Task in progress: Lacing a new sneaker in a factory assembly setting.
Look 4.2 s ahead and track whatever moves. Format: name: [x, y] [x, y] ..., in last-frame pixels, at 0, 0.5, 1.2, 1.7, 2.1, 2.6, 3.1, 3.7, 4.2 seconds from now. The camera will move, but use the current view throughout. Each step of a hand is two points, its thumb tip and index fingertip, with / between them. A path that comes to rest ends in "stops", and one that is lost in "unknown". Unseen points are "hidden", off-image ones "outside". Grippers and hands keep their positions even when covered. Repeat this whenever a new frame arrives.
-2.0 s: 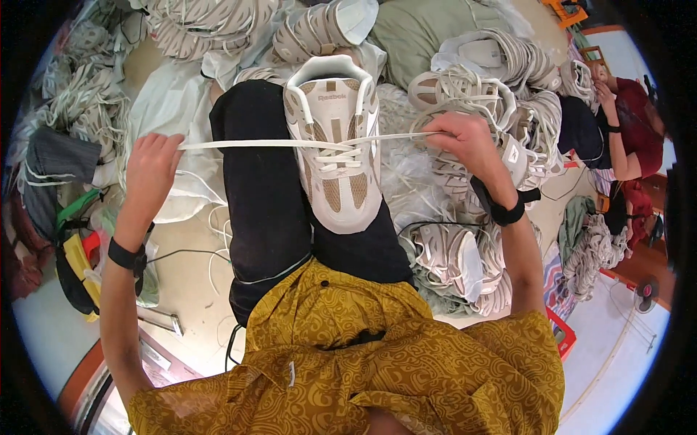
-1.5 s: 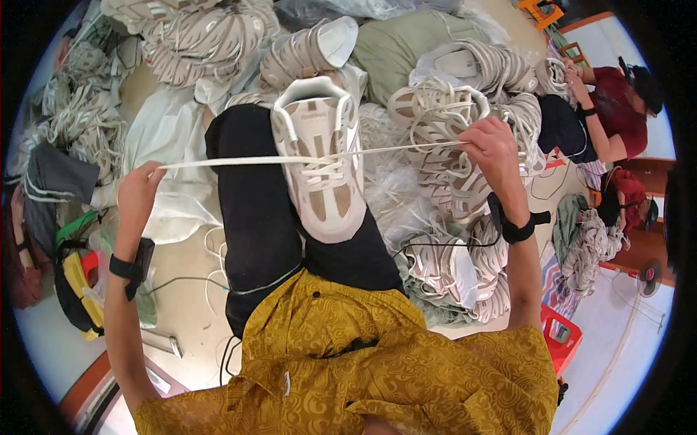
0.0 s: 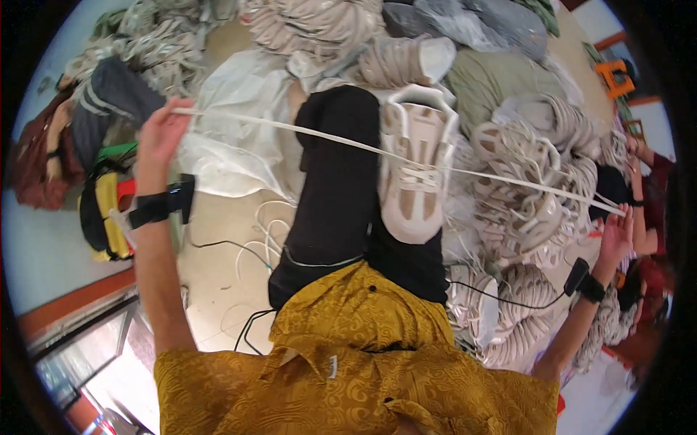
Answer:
white flat shoelace: [419, 172] [422, 173] [431, 177] [414, 171] [402, 168] [400, 172] [413, 172] [405, 174] [419, 173]
left hand: [169, 106]/[180, 97] [78, 126]/[83, 119] [50, 169]/[53, 162] [212, 95]/[223, 87] [385, 150]/[386, 144] [386, 161]/[388, 162] [384, 165]/[388, 161] [387, 161]/[380, 156] [439, 142]/[434, 133]
right hand: [629, 221]/[627, 206] [646, 258]/[647, 249] [649, 267]/[649, 260] [577, 179]/[569, 168] [420, 177]/[415, 155] [414, 186]/[407, 163] [446, 171]/[439, 163] [440, 170]/[436, 166] [447, 168]/[446, 167]

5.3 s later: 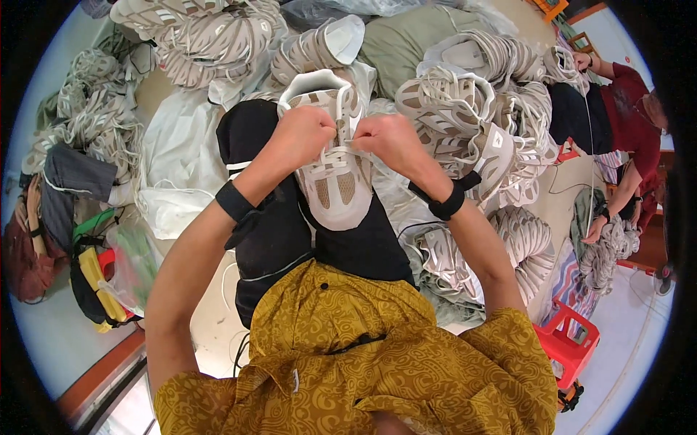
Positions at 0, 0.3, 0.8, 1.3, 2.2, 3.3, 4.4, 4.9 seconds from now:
white flat shoelace: [332, 158] [332, 161] [334, 160] [334, 162] [346, 161] [331, 147] [327, 144] [333, 142]
left hand: [328, 131]/[330, 136] [331, 134]/[335, 142] [335, 140]/[333, 149] [334, 139]/[333, 145] [313, 166]/[331, 150] [111, 179]/[108, 169] [211, 129]/[213, 123] [210, 127]/[211, 123]
right hand: [356, 143]/[360, 139] [353, 140]/[359, 137] [358, 143]/[357, 140] [356, 133]/[341, 112] [312, 157]/[307, 149] [509, 93]/[504, 81] [386, 94]/[374, 82] [435, 89]/[428, 75]

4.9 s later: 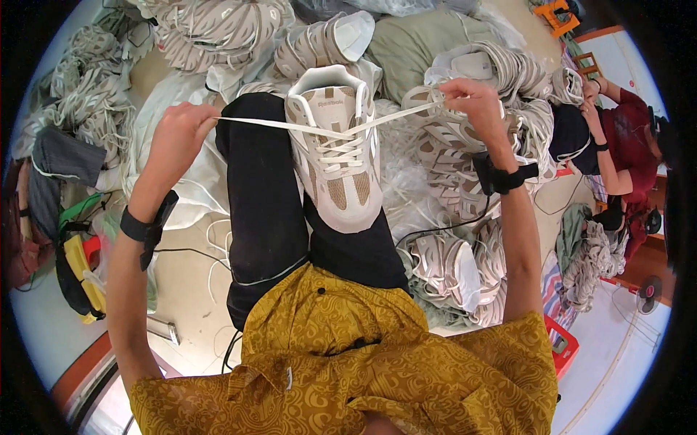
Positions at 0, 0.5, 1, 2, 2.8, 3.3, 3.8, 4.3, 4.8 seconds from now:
left hand: [209, 119]/[210, 114] [246, 133]/[249, 117] [314, 153]/[320, 145] [312, 160]/[317, 154] [307, 152]/[317, 137] [314, 150]/[316, 145] [319, 152]/[319, 147] [309, 143]/[308, 139] [313, 150]/[308, 144]
right hand: [448, 102]/[443, 87] [418, 106]/[408, 90] [354, 127]/[336, 117] [351, 134]/[332, 119] [346, 140]/[330, 119] [350, 139]/[333, 121] [344, 137]/[322, 120] [343, 133]/[321, 118] [369, 119]/[350, 106]

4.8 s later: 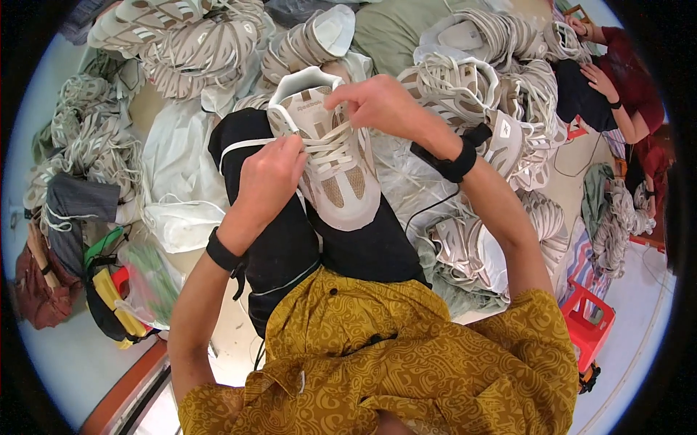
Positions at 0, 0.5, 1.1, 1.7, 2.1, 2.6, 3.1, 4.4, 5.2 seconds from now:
white flat shoelace: [328, 149] [327, 150] [332, 145] [329, 145] [332, 141] [333, 139] [336, 145] [345, 156] [336, 153]
left hand: [303, 155]/[295, 150] [288, 152]/[291, 134] [302, 151]/[300, 144] [256, 159]/[258, 153] [221, 158]/[224, 152] [220, 148]/[221, 140] [180, 116]/[195, 94] [69, 258]/[68, 250] [67, 267]/[64, 264]
right hand: [353, 114]/[331, 105] [361, 139]/[333, 116] [389, 81]/[367, 65] [472, 83]/[468, 64] [450, 80]/[446, 64] [381, 128]/[373, 112] [388, 107]/[382, 103] [538, 62]/[532, 55] [611, 96]/[608, 91]

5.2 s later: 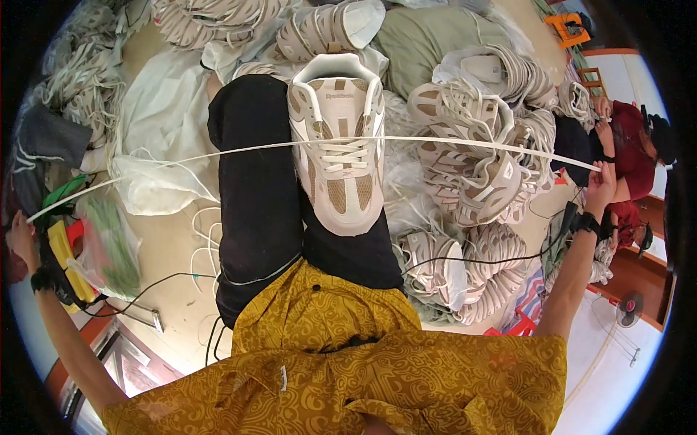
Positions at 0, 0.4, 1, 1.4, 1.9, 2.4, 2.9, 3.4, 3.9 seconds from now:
white flat shoelace: [344, 149] [344, 148] [345, 145] [336, 147] [325, 144] [318, 149] [318, 149] [315, 147] [320, 149]
left hand: [24, 215]/[22, 211] [20, 211]/[18, 209] [126, 115]/[132, 105] [296, 132]/[297, 125] [305, 135]/[306, 128] [305, 146]/[312, 134] [289, 148]/[289, 142] [300, 142]/[291, 137] [317, 145]/[307, 142]
right hand: [605, 165]/[603, 159] [609, 175]/[607, 170] [589, 143]/[585, 134] [347, 140]/[334, 121] [336, 156]/[328, 144] [334, 158]/[324, 148] [370, 142]/[362, 124] [374, 134]/[365, 122] [365, 139]/[362, 134]

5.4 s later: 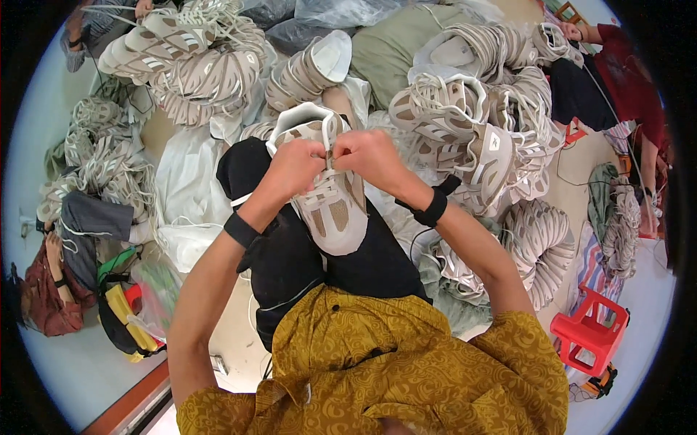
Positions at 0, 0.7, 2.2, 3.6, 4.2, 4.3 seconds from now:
white flat shoelace: [321, 189] [314, 185] [308, 181] [313, 182] stops
left hand: [321, 165]/[323, 170] [293, 169]/[290, 169] [265, 187]/[269, 172] [288, 199]/[289, 186] [279, 187]/[279, 183] [281, 185]/[280, 182]
right hand: [339, 162]/[343, 159] [334, 156]/[320, 141] [299, 173]/[294, 170] [315, 145]/[297, 140] [327, 141]/[310, 141] [344, 125]/[326, 122]

